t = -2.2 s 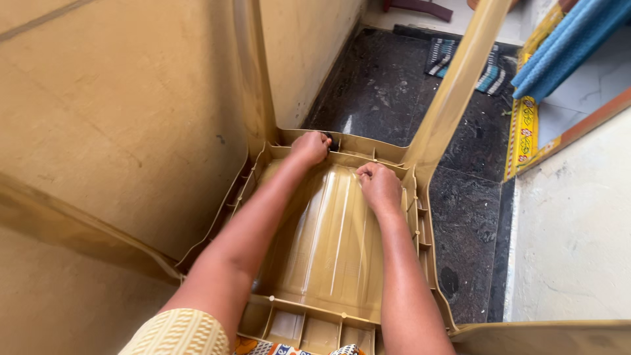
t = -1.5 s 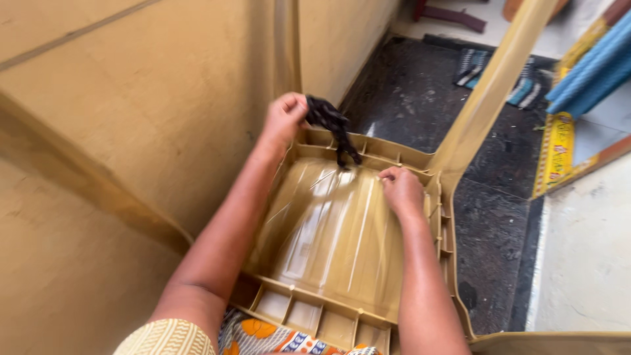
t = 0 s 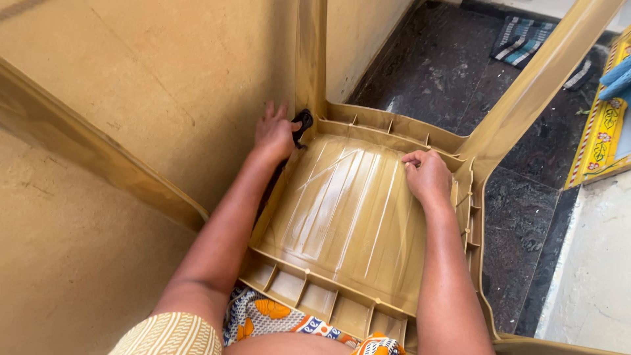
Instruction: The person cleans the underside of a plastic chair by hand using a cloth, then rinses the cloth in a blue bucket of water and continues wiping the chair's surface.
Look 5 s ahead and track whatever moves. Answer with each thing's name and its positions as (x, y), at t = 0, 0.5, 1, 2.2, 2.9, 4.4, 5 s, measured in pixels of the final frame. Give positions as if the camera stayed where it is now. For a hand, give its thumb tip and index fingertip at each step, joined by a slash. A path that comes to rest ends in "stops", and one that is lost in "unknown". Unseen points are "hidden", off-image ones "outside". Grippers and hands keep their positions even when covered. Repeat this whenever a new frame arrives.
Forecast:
black cloth: (301, 125) (299, 138) (283, 150) (378, 138) (338, 122) (357, 112) (416, 104)
tan plastic chair: (350, 212) (349, 210) (346, 211) (344, 215) (360, 222) (360, 203) (362, 205)
left hand: (287, 141)/(301, 126) (284, 145)/(299, 138) (269, 164)/(275, 163) (324, 94)/(339, 67) (353, 150)/(358, 133) (349, 145)/(345, 134) (349, 145)/(346, 136)
right hand: (409, 166)/(406, 162) (411, 168)/(408, 163) (410, 170)/(408, 165) (406, 169)/(415, 165) (405, 173)/(403, 169) (355, 121)/(360, 121) (435, 75)/(431, 81)

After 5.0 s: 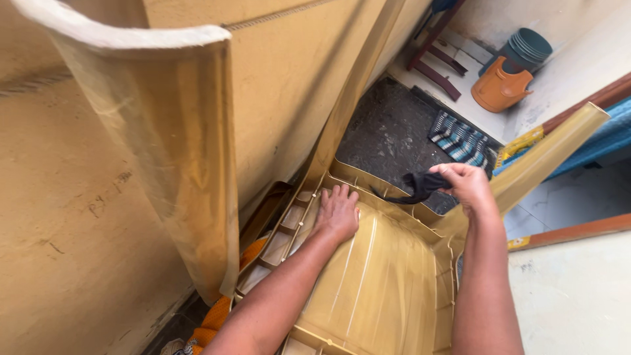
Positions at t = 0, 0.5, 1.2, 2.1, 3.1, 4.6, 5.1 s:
black cloth: (419, 185) (393, 195) (431, 226) (425, 214) (506, 202) (450, 222) (457, 242)
right hand: (441, 167)/(435, 170) (396, 202)/(393, 199) (423, 213)/(426, 216) (447, 234)/(433, 223) (545, 214)/(536, 205) (456, 246)/(465, 226) (460, 272)/(451, 251)

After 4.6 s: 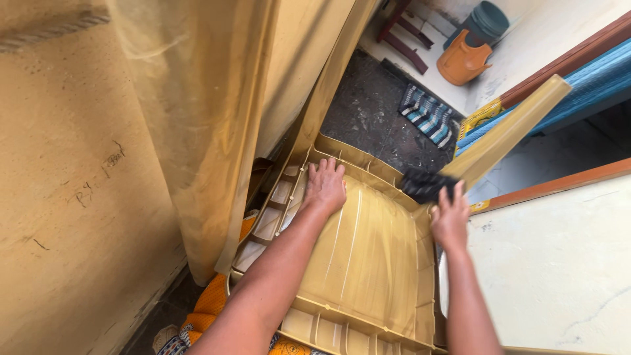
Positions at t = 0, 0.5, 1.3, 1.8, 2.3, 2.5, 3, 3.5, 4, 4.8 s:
black cloth: (427, 186) (433, 205) (455, 304) (429, 276) (426, 265) (429, 251) (456, 277) (411, 217) (412, 214) (397, 234)
left hand: (344, 181)/(340, 170) (343, 181)/(338, 170) (343, 185)/(337, 172) (338, 185)/(333, 172) (337, 184)/(332, 171) (338, 183)/(333, 170) (341, 186)/(336, 173) (340, 184)/(334, 172) (339, 184)/(334, 172) (358, 196)/(366, 186)
right hand: (433, 208)/(441, 189) (435, 232)/(427, 214) (470, 316)/(459, 302) (439, 274)/(431, 258) (429, 277)/(422, 253) (430, 267)/(423, 250) (477, 279)/(481, 267) (400, 232)/(402, 217) (406, 239)/(405, 239) (425, 265)/(439, 251)

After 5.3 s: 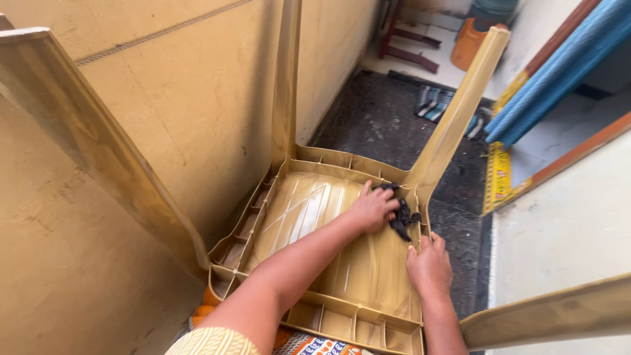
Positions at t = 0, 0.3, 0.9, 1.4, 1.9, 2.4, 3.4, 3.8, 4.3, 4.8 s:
black cloth: (399, 212) (328, 181) (284, 214) (369, 288) (334, 198) (317, 189) (404, 260) (362, 290) (292, 273) (369, 266)
left hand: (392, 218)/(395, 208) (316, 181)/(316, 178) (274, 234)/(270, 230) (363, 289)/(356, 281) (297, 191)/(296, 173) (277, 185)/(270, 175) (283, 198)/(271, 177) (282, 193)/(269, 178) (275, 183)/(271, 178) (276, 190)/(269, 179)
right hand: (410, 248)/(421, 237) (405, 251)/(422, 239) (407, 249)/(423, 235) (409, 246)/(424, 233) (409, 237)/(421, 231) (325, 198)/(324, 184) (400, 266)/(403, 264) (353, 284)/(372, 299) (296, 267)/(304, 273) (384, 253)/(388, 259)

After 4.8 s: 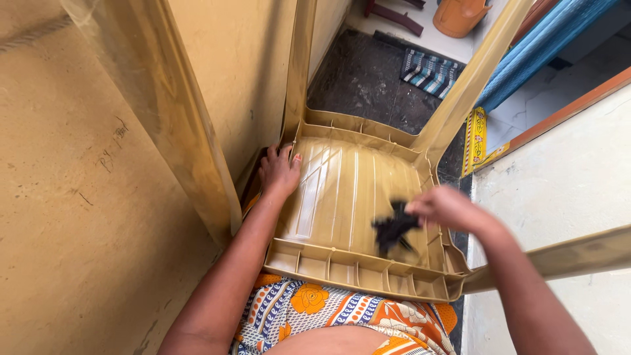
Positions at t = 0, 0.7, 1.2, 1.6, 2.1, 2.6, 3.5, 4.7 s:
black cloth: (394, 229) (383, 171) (331, 144) (395, 160) (416, 216) (359, 193) (336, 173) (277, 124)
left hand: (299, 158)/(289, 146) (297, 155)/(289, 148) (296, 155)/(289, 150) (299, 157)/(288, 148) (301, 159)/(290, 148) (294, 156)/(290, 152) (328, 165)/(324, 157) (266, 110)/(270, 106)
right hand: (416, 215)/(419, 220) (355, 187)/(359, 178) (336, 161)/(343, 146) (398, 173)/(411, 178) (385, 241)/(394, 247) (406, 146)/(400, 146) (398, 165)/(396, 164) (390, 168)/(389, 167)

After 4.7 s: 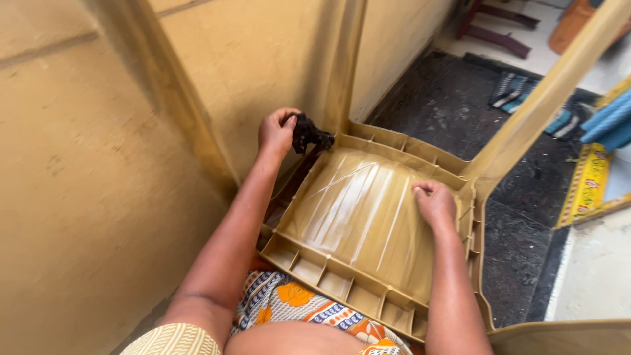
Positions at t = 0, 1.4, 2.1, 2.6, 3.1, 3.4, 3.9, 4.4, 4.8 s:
black cloth: (309, 134) (292, 153) (304, 178) (279, 220) (289, 204) (333, 164) (317, 190) (392, 263) (408, 245)
tan plastic chair: (363, 217) (366, 213) (368, 218) (373, 215) (373, 215) (378, 216) (375, 214) (371, 211) (377, 218)
left hand: (293, 120)/(298, 117) (281, 132)/(289, 141) (296, 181)/(304, 174) (265, 223)/(275, 222) (280, 190)/(295, 196) (318, 160)/(335, 155) (312, 199)/(312, 200) (385, 268)/(390, 261) (368, 187)/(368, 169)
right hand: (416, 189)/(416, 188) (418, 190)/(417, 189) (417, 190)/(415, 187) (420, 190)/(419, 188) (419, 188)/(418, 186) (421, 188)/(420, 186) (419, 187)/(418, 185) (421, 186)/(420, 184) (437, 183)/(432, 181)

